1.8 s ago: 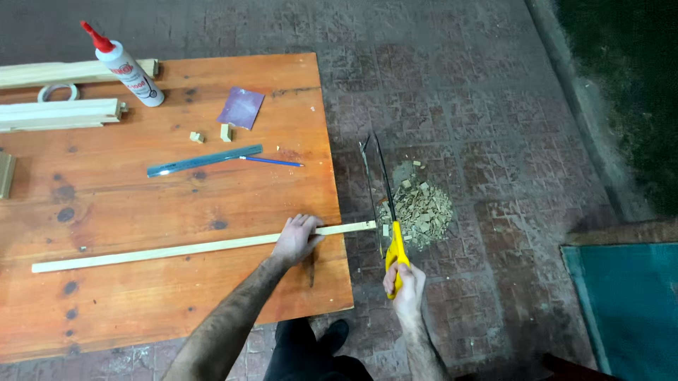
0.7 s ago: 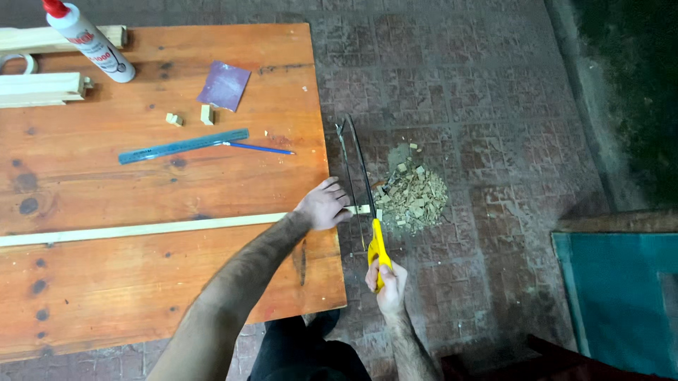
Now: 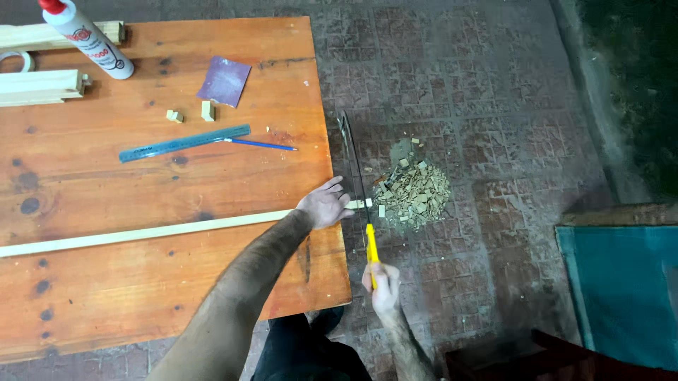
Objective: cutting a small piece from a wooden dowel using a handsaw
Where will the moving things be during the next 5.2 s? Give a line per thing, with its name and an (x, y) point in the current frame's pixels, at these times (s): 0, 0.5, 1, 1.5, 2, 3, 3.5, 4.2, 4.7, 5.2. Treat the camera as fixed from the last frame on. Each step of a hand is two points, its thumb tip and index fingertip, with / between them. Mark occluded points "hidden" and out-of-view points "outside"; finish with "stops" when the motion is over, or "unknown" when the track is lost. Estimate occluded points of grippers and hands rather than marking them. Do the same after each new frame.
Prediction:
yellow-handled hacksaw: (370, 229) (367, 214) (371, 200) (375, 209) (374, 209) (374, 184) (373, 209) (363, 172) (370, 190) (378, 223)
long thin square wooden dowel: (175, 230) (175, 224) (177, 227) (176, 223) (178, 224) (190, 202) (177, 223) (168, 232) (175, 236) (188, 238)
right hand: (376, 264)/(368, 286) (376, 242)/(365, 271) (366, 235)/(364, 251) (378, 249)/(371, 271) (387, 254)/(379, 264) (380, 217)/(367, 233) (380, 248)/(371, 268) (370, 201)/(364, 214) (377, 227)/(370, 246) (386, 265)/(377, 285)

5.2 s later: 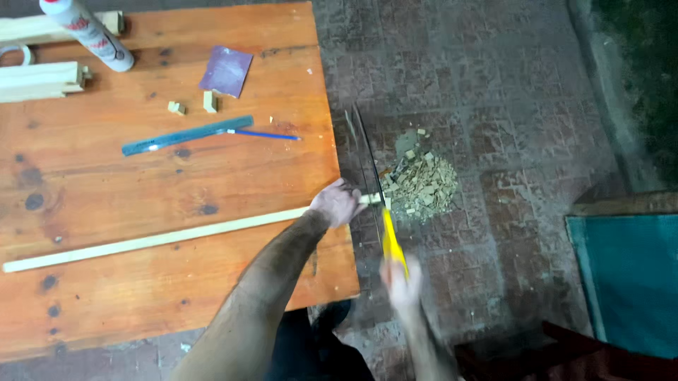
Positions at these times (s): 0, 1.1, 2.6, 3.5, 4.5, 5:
yellow-handled hacksaw: (387, 215) (381, 194) (383, 194) (430, 196) (414, 216) (403, 220)
long thin square wooden dowel: (194, 233) (198, 228) (197, 226) (193, 238) (175, 247) (175, 246)
left hand: (365, 206)/(352, 200) (361, 206)/(352, 198) (367, 205)/(352, 199) (368, 204)/(355, 191) (352, 221)/(343, 207) (350, 222)/(344, 207)
right hand: (396, 257)/(387, 278) (385, 231)/(374, 245) (389, 235)/(380, 238) (435, 257)/(419, 266) (422, 265)/(413, 275) (411, 268)/(401, 277)

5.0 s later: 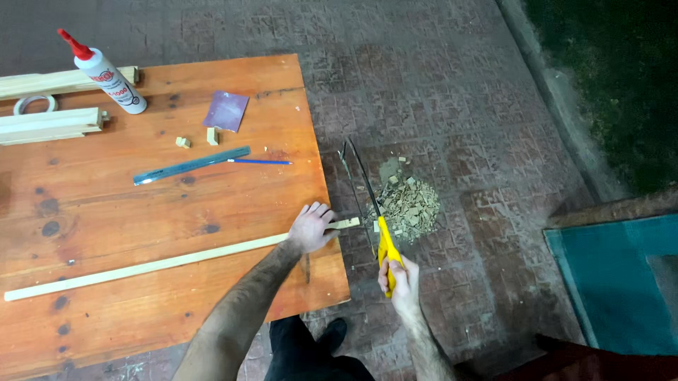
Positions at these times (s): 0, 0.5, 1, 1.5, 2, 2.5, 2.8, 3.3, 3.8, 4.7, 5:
yellow-handled hacksaw: (381, 222) (371, 220) (364, 218) (358, 220) (355, 221) (351, 206) (349, 196) (348, 215) (355, 220) (365, 239) (365, 244)
right hand: (391, 262)/(384, 272) (378, 260)/(372, 268) (373, 259)/(365, 268) (364, 258)/(358, 268) (364, 264)/(359, 271) (355, 242)/(360, 246) (349, 230)/(352, 237) (366, 239)/(354, 260) (369, 250)/(356, 274) (381, 276)/(365, 289) (381, 275)/(370, 288)

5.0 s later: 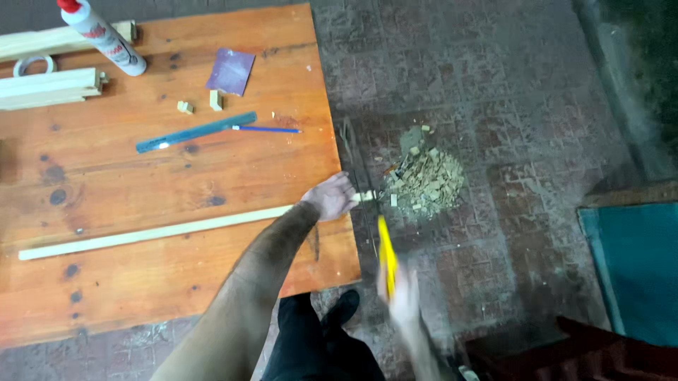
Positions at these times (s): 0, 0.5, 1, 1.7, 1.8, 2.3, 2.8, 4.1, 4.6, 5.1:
yellow-handled hacksaw: (381, 222) (384, 241) (384, 247) (404, 222) (402, 218) (390, 212) (377, 201) (376, 204) (374, 204) (371, 206)
long thin square wooden dowel: (197, 225) (200, 221) (196, 216) (186, 225) (185, 219) (186, 215) (191, 216) (192, 227) (193, 221) (192, 218)
right hand: (398, 256)/(386, 269) (394, 278)/(376, 288) (394, 286)/(378, 307) (407, 278)/(390, 284) (404, 274)/(387, 280) (396, 262)/(379, 269) (387, 242)/(373, 253) (384, 242)/(380, 264) (382, 240)/(375, 263) (380, 241)/(374, 261)

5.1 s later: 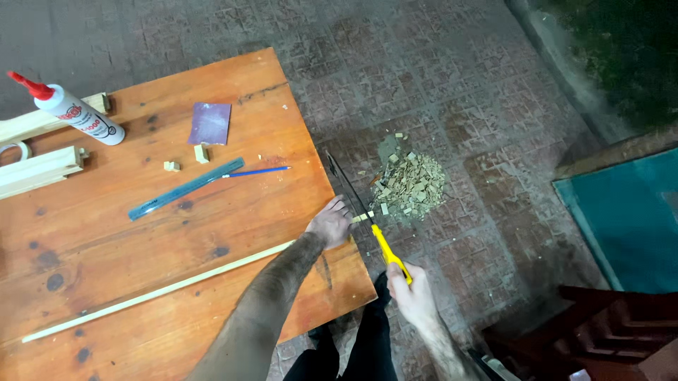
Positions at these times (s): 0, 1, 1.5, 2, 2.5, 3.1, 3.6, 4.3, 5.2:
yellow-handled hacksaw: (376, 230) (386, 237) (390, 243) (386, 241) (383, 237) (363, 203) (368, 208) (378, 221) (362, 197)
right hand: (392, 261)/(391, 281) (397, 267)/(395, 297) (401, 274)/(399, 305) (398, 274)/(395, 299) (398, 275)/(389, 279) (377, 240)/(375, 262) (383, 244)/(381, 266) (386, 255)/(383, 272) (376, 230)/(375, 262)

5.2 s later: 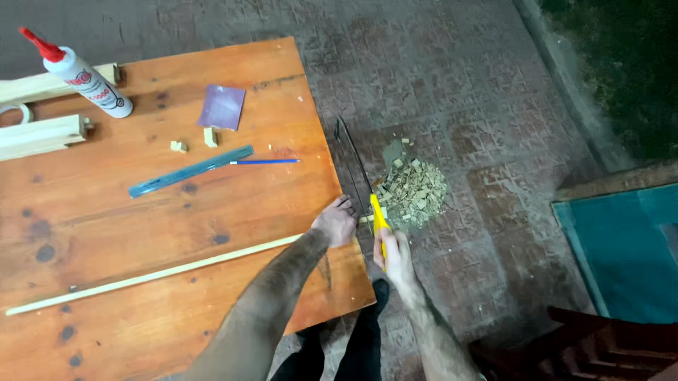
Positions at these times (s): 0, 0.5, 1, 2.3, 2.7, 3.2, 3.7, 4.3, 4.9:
yellow-handled hacksaw: (374, 199) (375, 196) (373, 214) (413, 246) (411, 248) (403, 237) (396, 222) (391, 226) (385, 220)
long thin square wooden dowel: (193, 265) (194, 266) (194, 268) (207, 281) (211, 275) (217, 252) (215, 252) (202, 278) (206, 268)
left hand: (361, 224)/(352, 220) (354, 228)/(354, 221) (357, 230)/(353, 222) (359, 243)/(354, 235) (366, 246)/(362, 239) (367, 261)/(361, 252) (370, 271)/(363, 259) (360, 235)/(353, 224) (362, 231)/(352, 223)
right hand: (385, 234)/(380, 266) (385, 227)/(379, 248) (381, 250)/(378, 278) (424, 292)/(417, 312) (422, 293)/(414, 310) (412, 279)/(404, 296) (406, 264)/(396, 279) (402, 268)/(391, 281) (395, 261)/(384, 273)

